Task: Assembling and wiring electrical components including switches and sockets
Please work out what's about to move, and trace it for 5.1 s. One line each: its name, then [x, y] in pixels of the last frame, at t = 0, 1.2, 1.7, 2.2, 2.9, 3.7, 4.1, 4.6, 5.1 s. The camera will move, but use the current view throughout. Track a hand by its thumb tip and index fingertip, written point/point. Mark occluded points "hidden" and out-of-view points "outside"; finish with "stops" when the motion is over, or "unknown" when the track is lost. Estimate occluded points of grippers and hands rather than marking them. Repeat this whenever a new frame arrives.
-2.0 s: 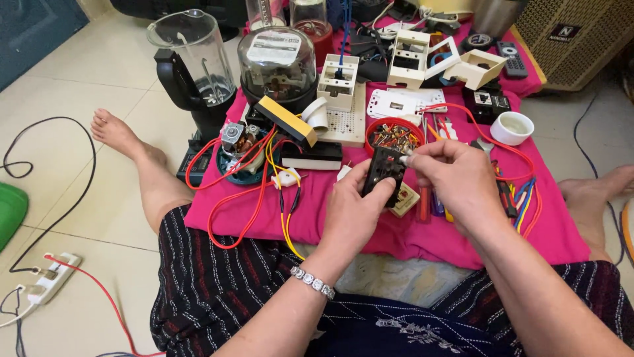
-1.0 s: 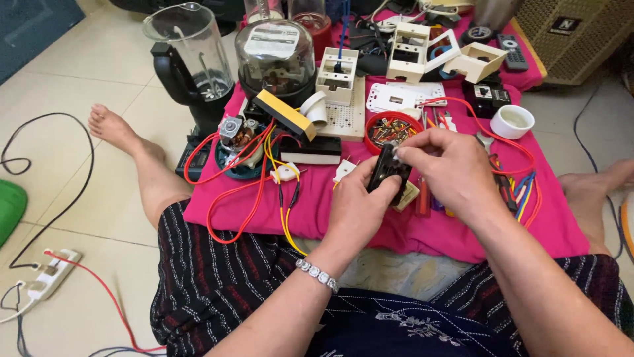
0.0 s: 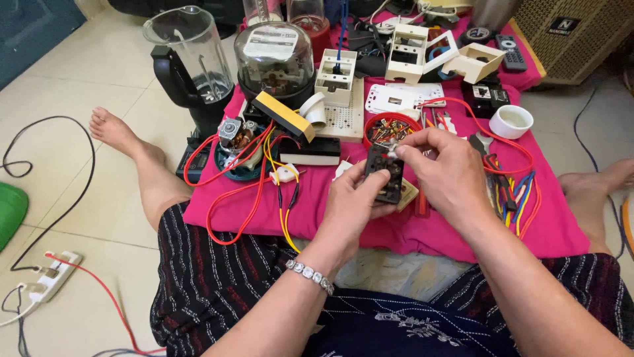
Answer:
black socket block: [384, 175] [385, 179] [387, 175] [389, 176] [371, 164] [376, 164] [376, 165] [376, 160] [376, 158]
small greyish-white cleaning wad: [393, 153] [395, 157] [398, 149] [402, 147] [419, 154] [409, 177] hidden hidden hidden
left hand: [384, 172]/[381, 161] [385, 176]/[382, 166] [387, 171]/[387, 165] [389, 173]/[387, 164] [365, 152]/[369, 157] [377, 161]/[373, 150] [374, 160]/[372, 153] [377, 151]/[374, 146] [378, 146]/[376, 146]
right hand: [404, 156]/[403, 149] [403, 158]/[402, 152] [404, 148]/[403, 143] [406, 146]/[406, 142] [427, 144]/[417, 144] [394, 150]/[392, 157] [389, 172]/[390, 159] [392, 173]/[389, 160] [383, 187]/[387, 157]

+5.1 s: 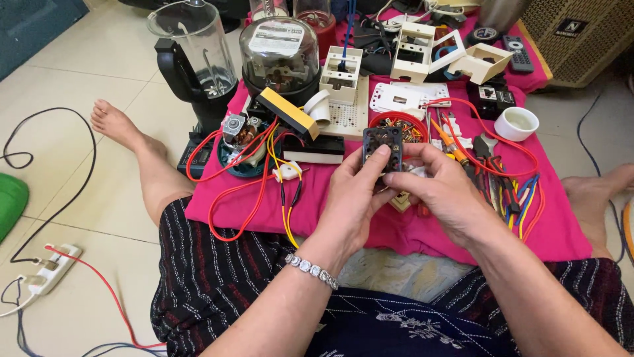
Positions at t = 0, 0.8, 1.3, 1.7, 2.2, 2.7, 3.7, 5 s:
black socket block: [382, 157] [388, 159] [397, 157] [397, 159] [399, 160] [396, 163] stops
small greyish-white cleaning wad: hidden [417, 179] [430, 179] [430, 179] [432, 178] [428, 180] stops
left hand: [385, 145]/[382, 145] [397, 155]/[386, 151] [371, 140]/[378, 146] [379, 150]/[375, 146] [383, 153]/[376, 143] [384, 153]/[377, 146] [382, 152]/[374, 137] [390, 155]/[370, 135]
right hand: [389, 186]/[393, 157] [411, 156]/[403, 159] [417, 153]/[411, 160] [414, 154]/[409, 161] [416, 152]/[413, 161] [414, 155]/[412, 164] [415, 154]/[408, 160] [413, 156]/[405, 160]

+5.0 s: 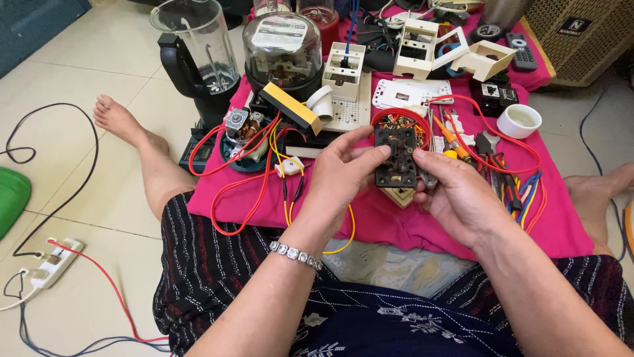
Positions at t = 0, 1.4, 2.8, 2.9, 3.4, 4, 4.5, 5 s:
left hand: [392, 150]/[372, 131] [380, 154]/[375, 153] [386, 154]/[367, 139] [384, 153]/[366, 137] [383, 143]/[367, 133] [384, 145]/[372, 132] [383, 148]/[371, 132] [371, 134]/[376, 120]
right hand: [415, 152]/[407, 156] [411, 146]/[408, 157] [407, 147]/[401, 157] [407, 147]/[402, 157] [407, 152]/[399, 159] [406, 153]/[395, 158] [377, 174]/[384, 161] [386, 169]/[389, 157]

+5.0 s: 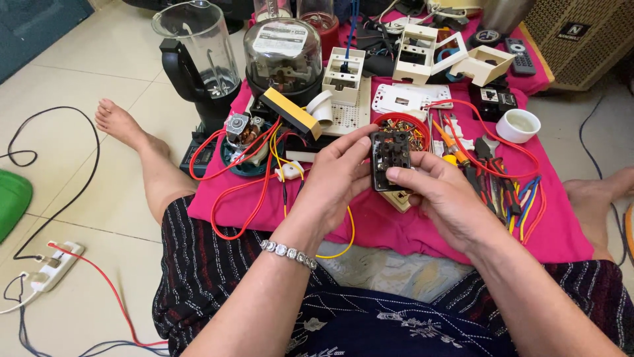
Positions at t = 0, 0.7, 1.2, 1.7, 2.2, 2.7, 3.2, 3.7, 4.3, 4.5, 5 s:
black socket block: [391, 161] [384, 163] [389, 162] [388, 163] [386, 163] [385, 164] [385, 165] [386, 164] [394, 155] [394, 156] [400, 188]
small greyish-white cleaning wad: hidden hidden hidden hidden hidden [416, 186] hidden hidden hidden hidden [438, 185]
left hand: [371, 139]/[377, 125] [381, 145]/[370, 132] [370, 135]/[372, 130] [378, 144]/[371, 133] [382, 149]/[371, 135] [380, 146]/[368, 134] [380, 149]/[367, 137] [381, 147]/[368, 137] [387, 159]/[380, 148] [386, 161]/[380, 148] [389, 185]/[388, 169]
right hand: [387, 173]/[390, 161] [384, 175]/[387, 161] [386, 177]/[389, 159] [386, 179]/[390, 161] [382, 181]/[386, 162] [401, 160]/[390, 152] [375, 175]/[382, 165] [385, 173]/[387, 164] [392, 167]/[396, 154] [391, 170]/[397, 156] [419, 143]/[405, 161]

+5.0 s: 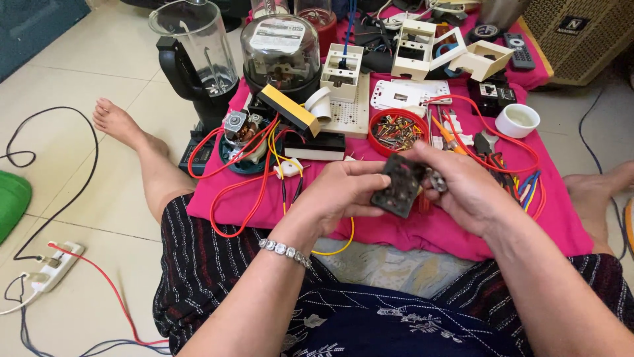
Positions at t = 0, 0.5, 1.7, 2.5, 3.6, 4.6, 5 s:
black socket block: [398, 185] [394, 189] [366, 200] [363, 210] stops
small greyish-white cleaning wad: [437, 181] [434, 192] hidden [382, 199] [379, 190] [387, 195] [384, 194]
cream socket block: hidden hidden [395, 177] [400, 164] stops
left hand: [388, 181]/[386, 166] [382, 179]/[381, 168] [363, 185]/[361, 182] [364, 192]/[357, 190] [362, 190]/[352, 188] [364, 189]/[355, 189] [363, 190]/[357, 186]
right hand: [417, 139]/[404, 158] [405, 162]/[401, 168] [405, 185]/[404, 171] [385, 209]/[381, 200] [384, 192]/[383, 186] [388, 189]/[385, 183] [386, 186]/[384, 183]

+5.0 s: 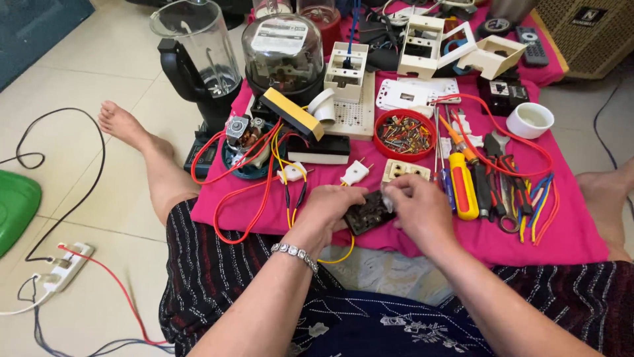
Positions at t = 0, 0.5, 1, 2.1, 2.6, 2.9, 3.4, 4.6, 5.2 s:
right hand: [389, 192]/[387, 188] [398, 196]/[398, 184] [385, 200]/[384, 198] [394, 201]/[394, 193] [391, 201]/[391, 191] [389, 207]/[389, 193] [386, 199]/[389, 185] [389, 206]/[387, 197] [387, 219]/[384, 212]

